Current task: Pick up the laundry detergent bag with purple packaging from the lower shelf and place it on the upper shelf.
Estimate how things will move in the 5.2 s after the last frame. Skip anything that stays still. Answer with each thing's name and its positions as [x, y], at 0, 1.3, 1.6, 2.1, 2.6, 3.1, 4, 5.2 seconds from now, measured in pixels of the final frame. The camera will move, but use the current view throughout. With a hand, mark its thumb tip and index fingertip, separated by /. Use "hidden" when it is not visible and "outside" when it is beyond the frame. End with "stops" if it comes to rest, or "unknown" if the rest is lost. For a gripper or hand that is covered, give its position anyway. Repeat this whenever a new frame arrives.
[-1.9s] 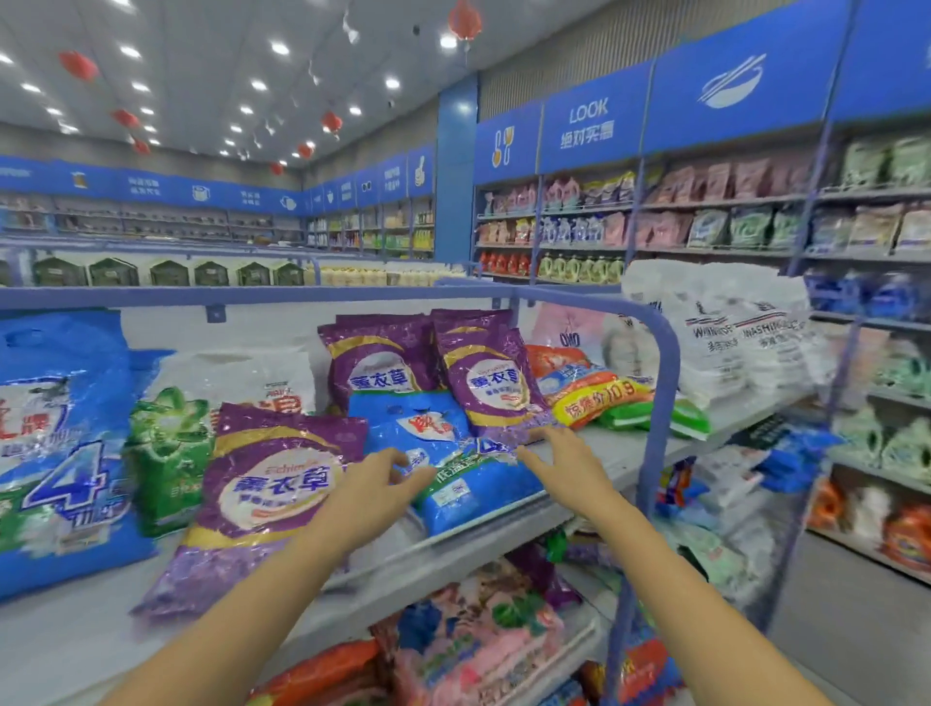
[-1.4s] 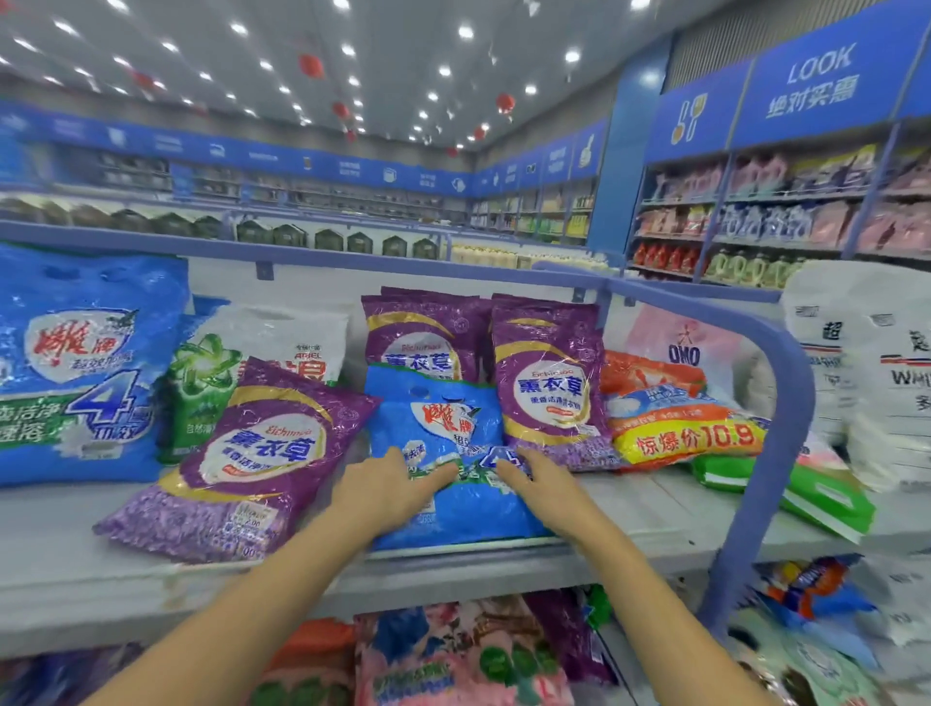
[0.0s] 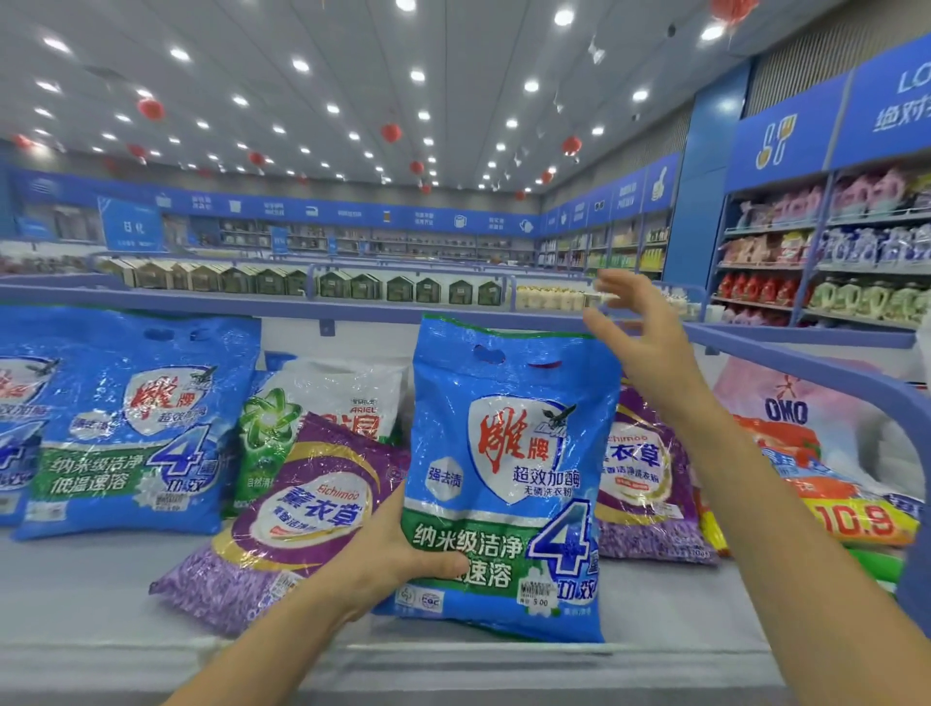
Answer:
blue Diao detergent bag: [506, 477] [495, 458] [427, 432] [140, 417] outside outside outside outside
purple lavender detergent bag: [291, 521] [291, 521] [291, 521] [291, 521] [291, 521] [291, 521] [309, 522] [289, 492]
left hand: [467, 572]/[455, 498] [458, 548]/[451, 497] [384, 522]/[374, 473] [64, 483]/[49, 454] outside outside [266, 493]/[239, 515] [277, 538]/[257, 467]
right hand: [583, 307]/[592, 276] [587, 338]/[574, 349] [511, 305]/[507, 313] [201, 423]/[189, 448] outside outside/[22, 419] [392, 486]/[422, 483] [215, 356]/[259, 325]

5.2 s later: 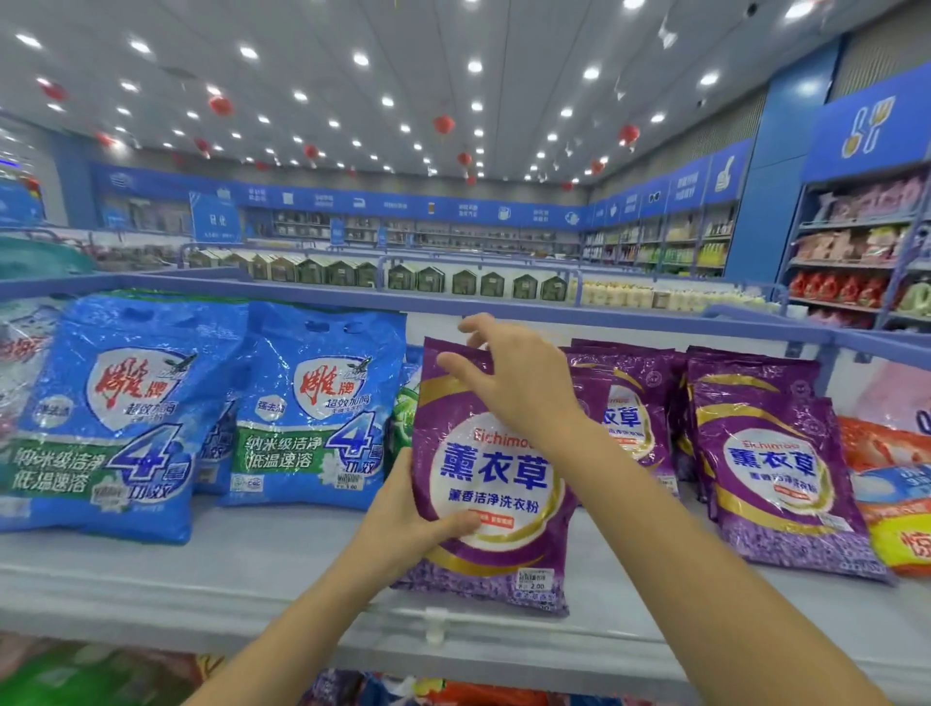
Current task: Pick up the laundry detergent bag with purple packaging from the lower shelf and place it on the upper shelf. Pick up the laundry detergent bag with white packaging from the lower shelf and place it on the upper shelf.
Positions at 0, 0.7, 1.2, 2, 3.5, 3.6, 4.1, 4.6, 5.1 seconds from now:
purple lavender detergent bag: [495, 480] [486, 481] [496, 471] [624, 445] [614, 438] stops
left hand: [484, 522]/[451, 455] [461, 564]/[470, 505] [492, 540]/[485, 497] [630, 478]/[590, 448] outside outside outside outside outside
right hand: [437, 352]/[459, 323] [575, 373]/[590, 366] [588, 427]/[581, 426] [673, 489]/[683, 463] outside outside outside outside outside

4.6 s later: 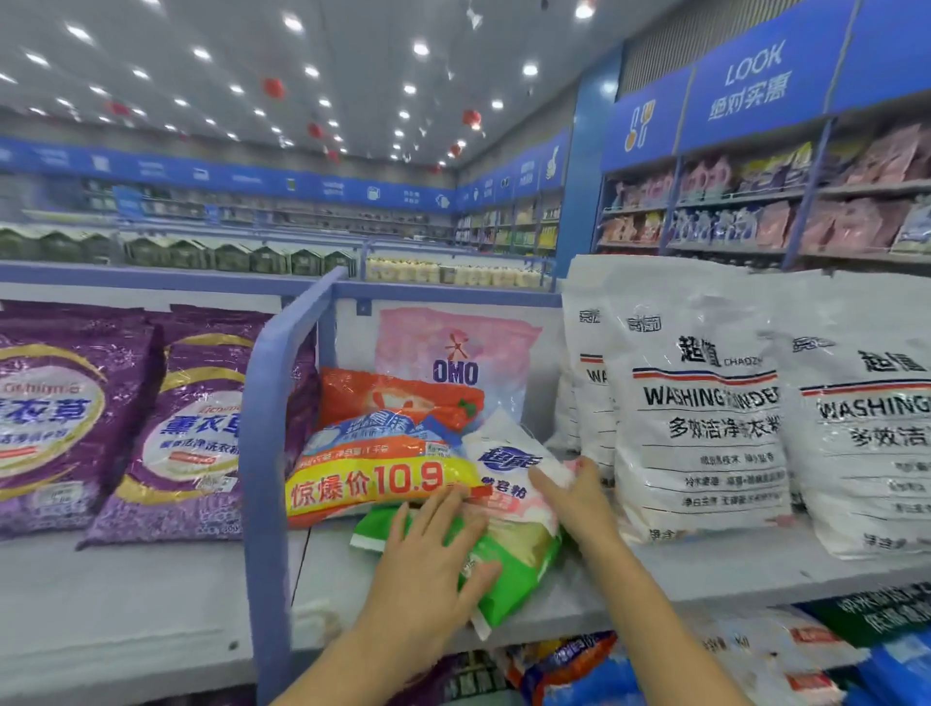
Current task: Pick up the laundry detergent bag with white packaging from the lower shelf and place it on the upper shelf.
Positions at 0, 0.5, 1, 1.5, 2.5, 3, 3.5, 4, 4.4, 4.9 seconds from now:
white and green soap powder bag: [487, 509] [505, 499] [571, 448] [585, 453] [606, 487] [607, 475] [593, 478] [572, 476] [578, 477] [572, 470]
left hand: [492, 565]/[491, 486] [515, 578]/[498, 497] [525, 407]/[514, 403] [543, 403]/[538, 412] [583, 538]/[551, 451] [587, 535]/[546, 468] [576, 548]/[543, 475] [560, 557]/[504, 468] stops
right hand: [522, 469]/[558, 463] [539, 438]/[564, 397] [594, 379]/[620, 327] [644, 325]/[633, 349] [545, 381]/[570, 372] [567, 347]/[599, 347] [671, 353]/[658, 370] [654, 346]/[658, 335] [529, 323]/[545, 368] [643, 283]/[644, 272]

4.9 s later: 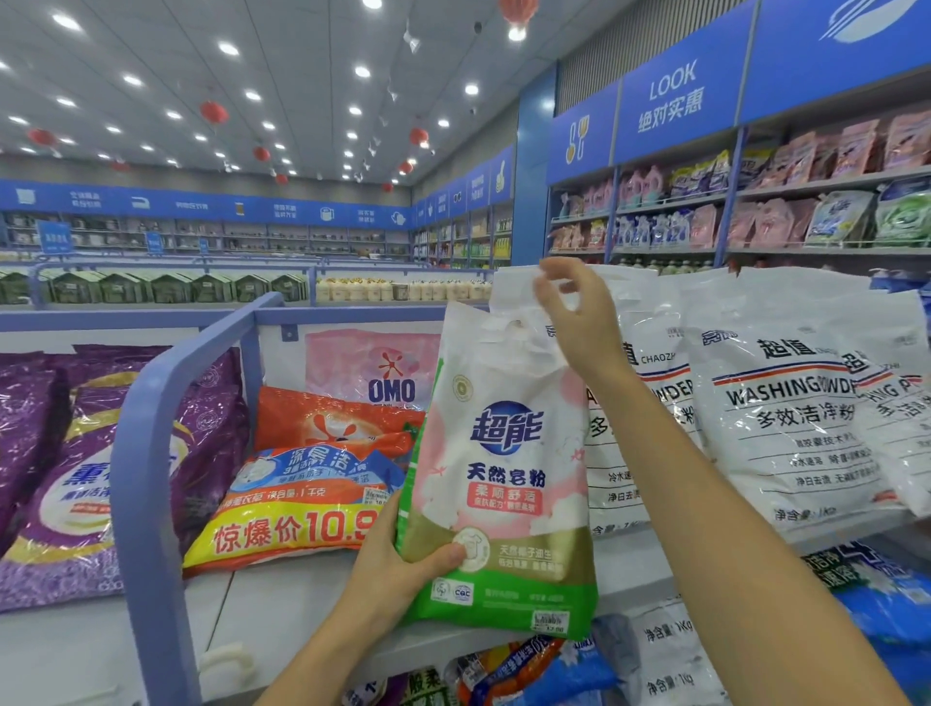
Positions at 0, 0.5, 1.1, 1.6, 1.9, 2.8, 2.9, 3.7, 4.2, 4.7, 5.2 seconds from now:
white and green soap powder bag: [502, 477] [494, 474] [490, 474] [471, 465] [398, 526] hidden hidden hidden hidden hidden hidden
left hand: [479, 566]/[434, 486] [470, 566]/[415, 485] [449, 539]/[411, 481] [423, 547]/[385, 487] [300, 669]/[272, 547] unknown
right hand: [546, 292]/[547, 282] [575, 418]/[538, 430] [553, 508]/[521, 514] [536, 512]/[519, 506] [463, 645]/[476, 586] unknown

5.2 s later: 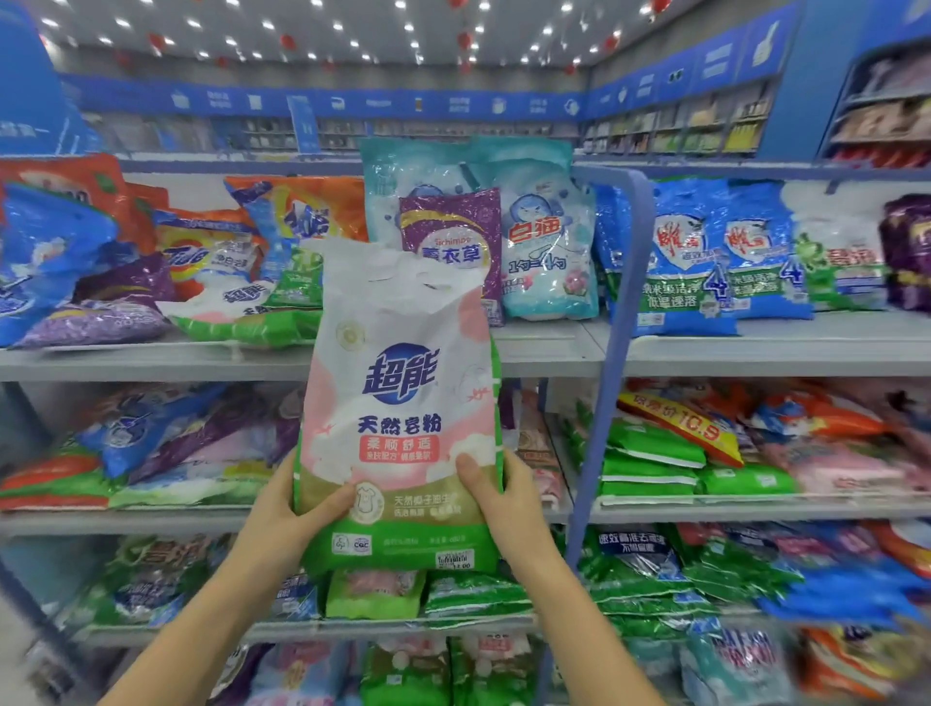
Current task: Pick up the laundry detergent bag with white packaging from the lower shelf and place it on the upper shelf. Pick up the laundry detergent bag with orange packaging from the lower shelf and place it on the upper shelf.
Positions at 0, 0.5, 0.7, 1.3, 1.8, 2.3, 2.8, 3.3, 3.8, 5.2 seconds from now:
white and green soap powder bag: [400, 410] [617, 486] [727, 505] [815, 494] [667, 418] [649, 427] [656, 425] [648, 431] stops
orange OMO detergent bag: [681, 418] [681, 418] [681, 418] [681, 418] [681, 418] [681, 418] [681, 418] [699, 433] [718, 426] [771, 452]
left hand: [364, 519]/[352, 449] [576, 606]/[545, 488] [702, 618]/[639, 496] [798, 487]/[745, 485] [665, 392]/[612, 403] [637, 403]/[622, 393] [654, 401]/[625, 413] [714, 437]/[665, 449] [713, 437]/[664, 445] [780, 443]/[737, 454]
right hand: [457, 463]/[462, 444] [673, 561]/[669, 539] [787, 570]/[770, 554] [870, 491]/[847, 484] [710, 393]/[708, 387] [677, 420]/[679, 404] [742, 436]/[733, 436] [726, 413]/[730, 439] [745, 410]/[749, 412] [828, 426]/[816, 421]

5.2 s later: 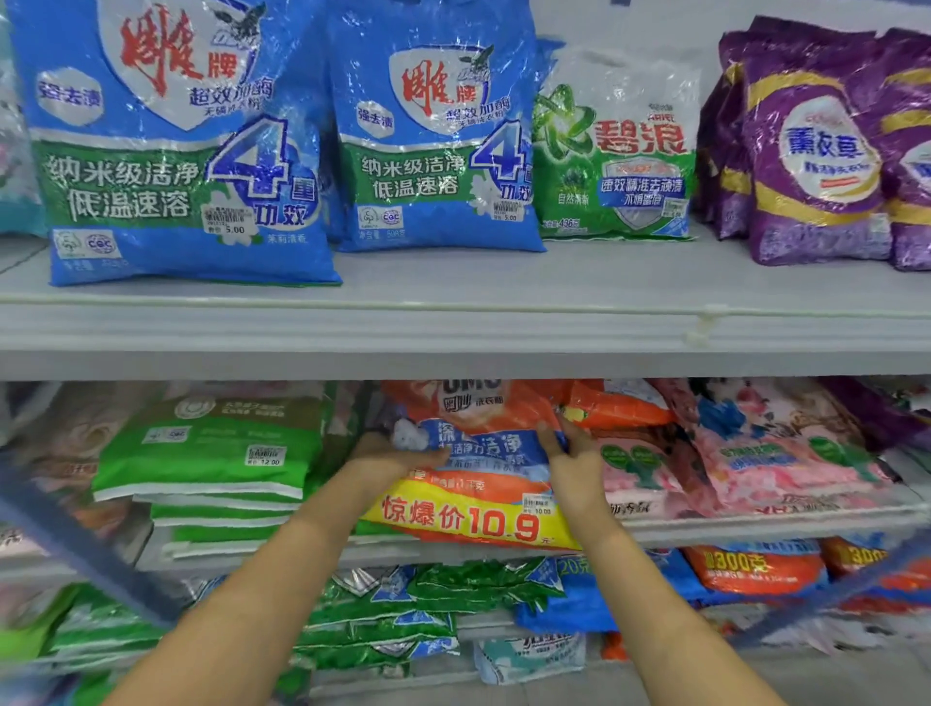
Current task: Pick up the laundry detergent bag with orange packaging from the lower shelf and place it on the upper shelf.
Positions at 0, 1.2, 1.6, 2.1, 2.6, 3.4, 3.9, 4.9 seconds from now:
left hand: [454, 457]/[423, 461] outside unknown
right hand: [540, 427]/[539, 413] [204, 547]/[196, 506] unknown

